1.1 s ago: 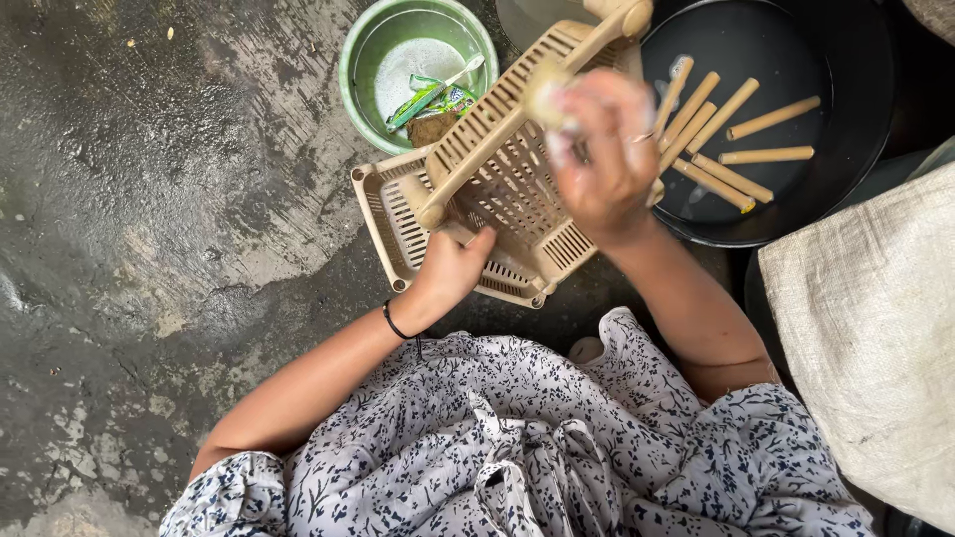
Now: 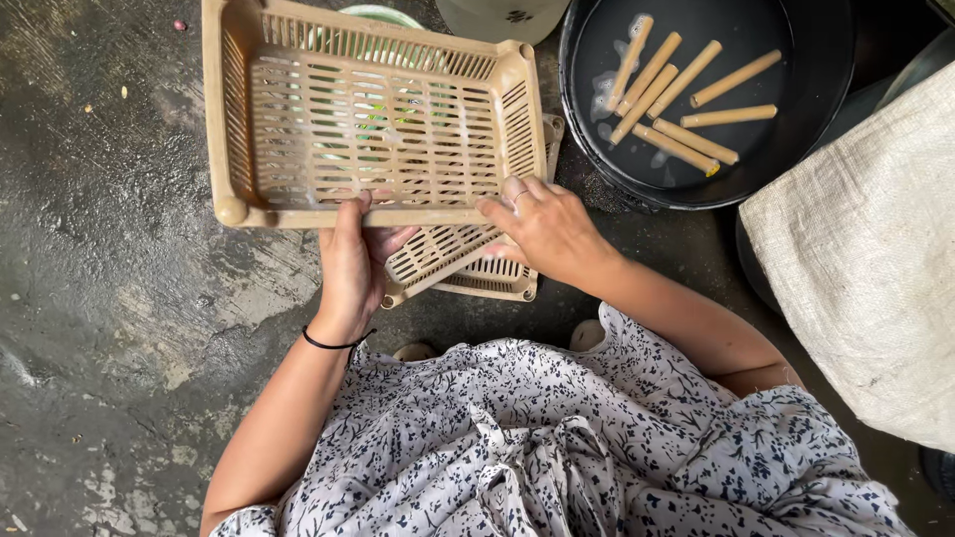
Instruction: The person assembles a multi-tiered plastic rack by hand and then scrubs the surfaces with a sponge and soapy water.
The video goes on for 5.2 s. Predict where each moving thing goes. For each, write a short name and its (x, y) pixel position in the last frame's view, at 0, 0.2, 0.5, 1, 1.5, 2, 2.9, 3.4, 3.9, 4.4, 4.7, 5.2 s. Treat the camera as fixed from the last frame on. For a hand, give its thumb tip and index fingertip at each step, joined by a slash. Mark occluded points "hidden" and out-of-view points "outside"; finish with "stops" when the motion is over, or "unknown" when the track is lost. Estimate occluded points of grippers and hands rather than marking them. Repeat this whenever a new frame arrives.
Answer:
beige slotted plastic rack tray: (376, 119) (394, 119) (414, 126) (446, 141) (455, 145) (436, 145) (493, 173) (519, 208) (501, 200) (478, 181) (476, 177) (468, 185)
small soapy yellow sponge: (541, 193) (548, 204) (612, 162) (532, 138) (472, 199) (456, 269) (465, 228) (517, 129) (516, 139) (489, 191) (502, 183) (534, 134)
left hand: (360, 194)/(379, 186) (378, 197)/(380, 177) (338, 196)/(337, 153) (372, 170)/(409, 160) (386, 181)/(415, 168) (370, 182)/(404, 180) (423, 203)/(444, 212) (456, 225)/(470, 233) (423, 210)/(441, 224) (394, 196)/(421, 208) (387, 196)/(415, 208) (378, 198)/(408, 205)
right hand: (492, 246)/(497, 209) (525, 202)/(524, 182) (576, 165)/(558, 163) (551, 129)/(546, 111) (487, 214)/(477, 206) (462, 269)/(458, 270) (481, 238)/(477, 230) (522, 136)/(514, 122) (517, 150)/(516, 131) (494, 196)/(486, 176) (508, 192)/(498, 176) (531, 143)/(530, 128)

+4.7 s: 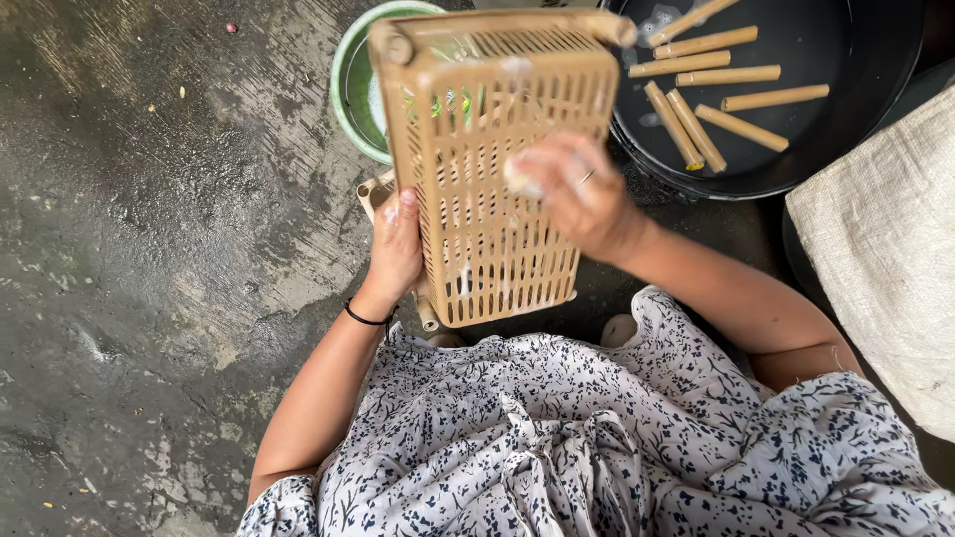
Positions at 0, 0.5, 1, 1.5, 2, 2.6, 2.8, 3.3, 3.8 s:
beige slotted plastic rack tray: (497, 169) (490, 177) (490, 181) (470, 159) (401, 127) (431, 143) (464, 151) (486, 146) (403, 129)
small soapy yellow sponge: (522, 175) (555, 123) (591, 86) (561, 136) (520, 196) (500, 220) (494, 191) (457, 253) hidden
left hand: (408, 191)/(437, 203) (399, 194)/(430, 199) (393, 189)/(426, 197) (367, 173)/(405, 164) (307, 154)/(348, 130) (340, 151)/(381, 142) (368, 147)/(408, 145) (384, 149)/(421, 147) (321, 149)/(368, 132)
right hand: (529, 184)/(517, 168) (553, 132)/(550, 117) (585, 104)/(583, 84) (557, 154)/(554, 140) (519, 199)/(513, 187) (500, 233)/(489, 217) (494, 209)/(484, 196) (465, 264)/(446, 255) (507, 274)/(500, 257)

